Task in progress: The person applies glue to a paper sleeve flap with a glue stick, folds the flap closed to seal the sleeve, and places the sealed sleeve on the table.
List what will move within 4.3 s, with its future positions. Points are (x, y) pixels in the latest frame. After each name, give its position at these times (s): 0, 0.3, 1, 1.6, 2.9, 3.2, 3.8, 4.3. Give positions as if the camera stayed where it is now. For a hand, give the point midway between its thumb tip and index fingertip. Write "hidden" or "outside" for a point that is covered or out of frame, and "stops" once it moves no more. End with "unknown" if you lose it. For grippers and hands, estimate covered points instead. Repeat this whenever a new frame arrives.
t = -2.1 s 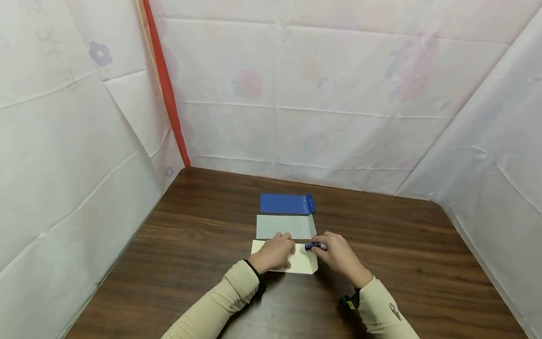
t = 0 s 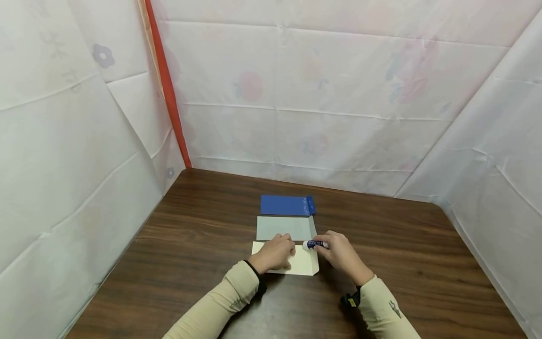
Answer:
blue and white glue stick: (316, 244) (317, 253) (321, 263) (328, 256) (342, 249) stops
left hand: (284, 266) (284, 265) (283, 264) (283, 264) (301, 257) (302, 258) (305, 261) (300, 261)
right hand: (306, 247) (306, 256) (310, 266) (317, 257) (334, 249) (334, 248) stops

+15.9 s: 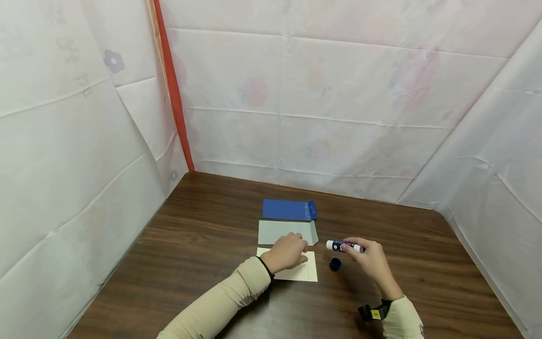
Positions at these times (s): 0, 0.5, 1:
left hand: (299, 259) (293, 250) (288, 238)

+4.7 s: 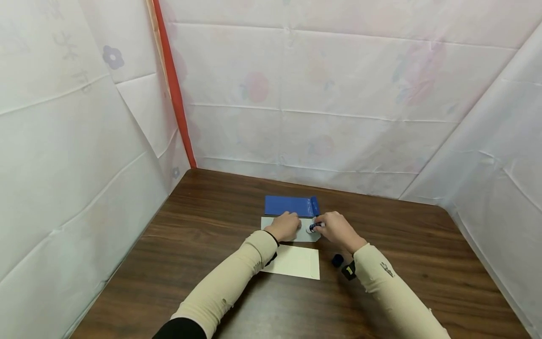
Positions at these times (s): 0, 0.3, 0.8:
blue and white glue stick: (316, 227) (317, 234) (315, 216)
right hand: (307, 227) (308, 234) (307, 216)

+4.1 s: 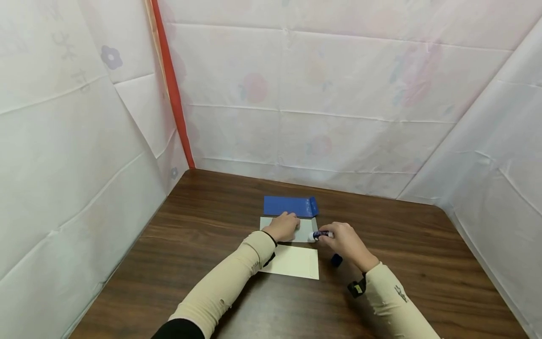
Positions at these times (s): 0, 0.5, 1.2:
blue and white glue stick: (321, 234) (324, 230) (330, 226)
right hand: (312, 237) (315, 232) (321, 226)

